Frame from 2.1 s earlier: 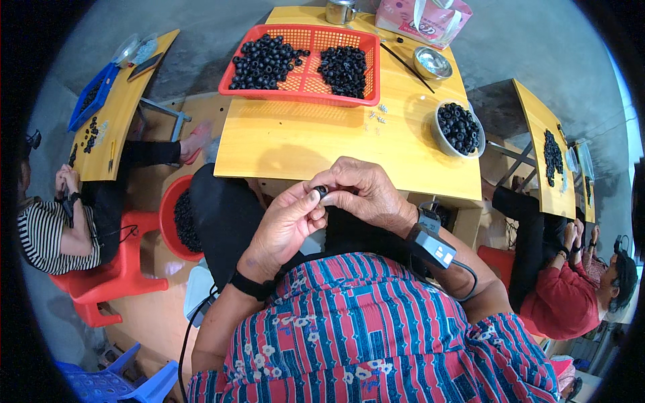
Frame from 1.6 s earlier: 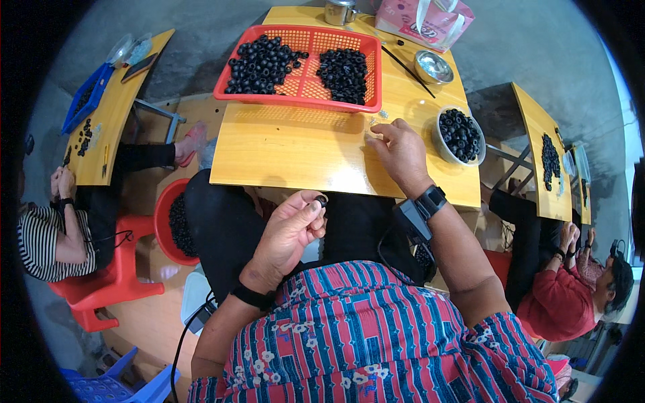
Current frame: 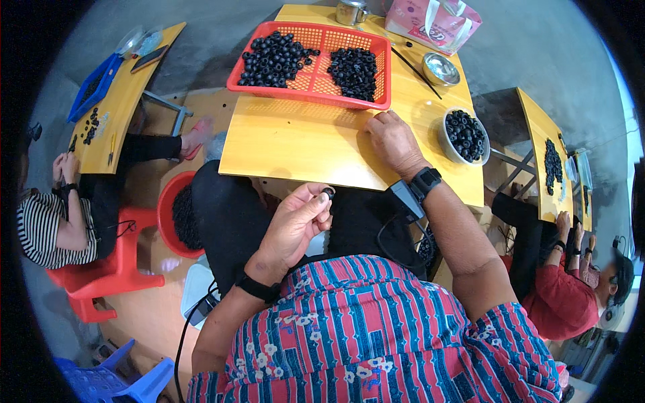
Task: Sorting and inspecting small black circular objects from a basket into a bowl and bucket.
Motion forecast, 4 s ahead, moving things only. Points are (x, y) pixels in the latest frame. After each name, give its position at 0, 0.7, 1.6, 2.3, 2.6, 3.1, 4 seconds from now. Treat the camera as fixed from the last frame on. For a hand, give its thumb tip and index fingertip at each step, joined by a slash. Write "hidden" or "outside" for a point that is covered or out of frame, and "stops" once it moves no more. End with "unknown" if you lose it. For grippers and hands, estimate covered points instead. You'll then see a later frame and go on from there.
black round plastic shell: (329, 192) (323, 184) (325, 191) (325, 196) (326, 196) (325, 197) (311, 180)
left hand: (322, 196)/(330, 192) (323, 189)/(324, 182) (326, 197)/(330, 191) (322, 200)/(328, 192) (322, 200)/(329, 191) (322, 201)/(328, 192) (304, 188)/(312, 176)
right hand: (374, 135)/(374, 131) (332, 182)/(327, 169) (327, 183)/(326, 184) (359, 94)/(357, 88) (358, 98)/(358, 93) (362, 94)/(359, 92) (329, 179)/(323, 172)

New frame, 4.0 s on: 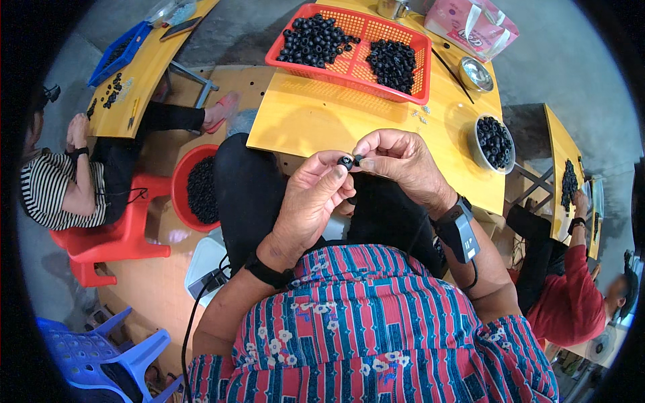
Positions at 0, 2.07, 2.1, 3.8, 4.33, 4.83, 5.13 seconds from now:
black round plastic shell: (345, 162) (351, 182) (351, 184) (354, 191) (351, 184) stops
small black plastic ring: (359, 159) (365, 178) (366, 180) (362, 187) (359, 177) stops
left hand: (337, 168)/(345, 158) (343, 188)/(351, 175) (344, 190)/(352, 177) (351, 198)/(355, 189) (348, 192)/(353, 182) stops
right hand: (363, 163)/(357, 156) (375, 178)/(364, 172) (375, 179)/(365, 173) (369, 185)/(359, 181) (366, 180)/(360, 173) stops

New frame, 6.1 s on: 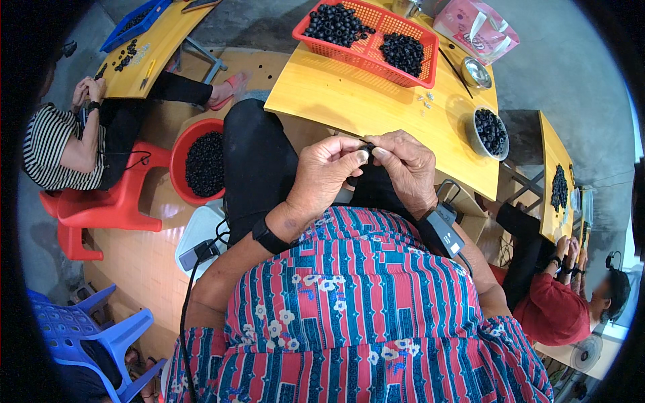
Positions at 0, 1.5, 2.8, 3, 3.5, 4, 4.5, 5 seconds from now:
black round plastic shell: (365, 150) (363, 153) (360, 161) (359, 159) (365, 155) (364, 153) (358, 160) (356, 167)
left hand: (363, 155)/(366, 151) (360, 163)/(364, 141) (366, 164)/(370, 149) (366, 163)/(369, 148) (363, 162)/(369, 146) (360, 157)/(364, 142) (369, 163)/(372, 149) (362, 171)/(368, 164)
right hand: (376, 150)/(370, 140) (374, 147)/(361, 157) (365, 167)/(357, 167) (365, 163)/(354, 162) (381, 147)/(366, 159) (378, 146)/(364, 156) (364, 162)/(352, 166) (360, 171)/(351, 172)

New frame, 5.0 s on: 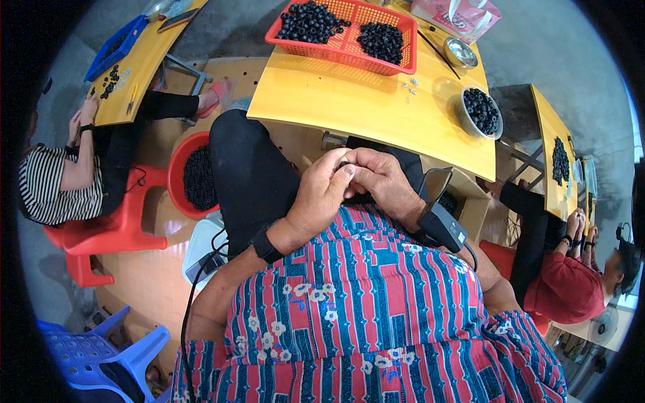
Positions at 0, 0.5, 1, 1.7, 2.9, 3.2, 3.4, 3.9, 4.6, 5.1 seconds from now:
left hand: (350, 169)/(356, 160) (348, 164)/(352, 148) (351, 163)/(352, 154) (349, 161)/(349, 157) (343, 156)/(345, 155) (347, 161)/(346, 155) (350, 164)/(346, 159) (343, 159)/(345, 161) (347, 165)/(345, 162) (348, 164)/(348, 162)
right hand: (347, 169)/(339, 171) (365, 150)/(355, 163) (366, 149)/(354, 155) (364, 151)/(352, 150) (355, 150)/(347, 148) (355, 149)/(350, 154) (355, 156)/(358, 162) (352, 157)/(359, 164) (354, 160)/(355, 171) (362, 155)/(356, 157)

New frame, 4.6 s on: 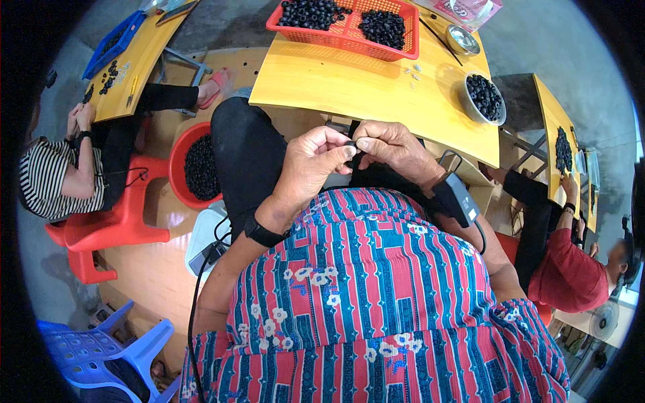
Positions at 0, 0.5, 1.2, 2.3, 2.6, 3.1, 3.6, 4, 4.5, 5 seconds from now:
black round plastic shell: (351, 145) (354, 145) (352, 142) (353, 145) (353, 145) (355, 147) (385, 128) (408, 114) (433, 100) (490, 91)
left hand: (352, 147)/(350, 144) (354, 147)/(353, 144) (346, 143)/(349, 142) (349, 148)/(352, 145) (350, 150)/(354, 144) (349, 146)/(355, 135) (354, 149)/(359, 141) (349, 147)/(355, 144) (351, 157)/(356, 138) (354, 161)/(361, 147)
right hand: (359, 142)/(361, 154) (368, 137)/(362, 140) (364, 139)/(354, 137) (368, 137)/(355, 140) (367, 137)/(352, 152) (366, 138)/(354, 153) (349, 150)/(333, 156) (347, 151)/(331, 157) (434, 104)/(427, 102) (492, 96)/(495, 96)

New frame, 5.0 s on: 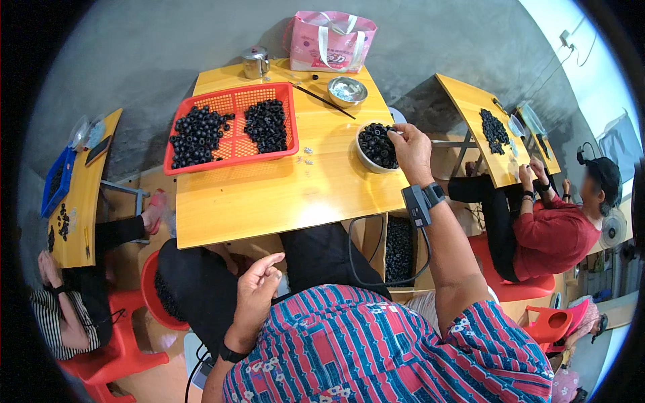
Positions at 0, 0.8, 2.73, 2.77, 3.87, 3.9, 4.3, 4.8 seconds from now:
small black plastic ring: hidden hidden (242, 207) (243, 216) (259, 237) stops
left hand: (279, 272)/(282, 255) (272, 253)/(276, 236) (250, 239)/(255, 228) (249, 238)/(255, 227) (255, 240)/(258, 234) (256, 241)/(259, 234) unknown
right hand: (393, 133)/(397, 130) (252, 152)/(246, 149) (251, 203)/(240, 196) (254, 216)/(241, 208) (236, 149)/(227, 145) (236, 149)/(228, 145) (233, 148)/(229, 145) (237, 147)/(235, 141)

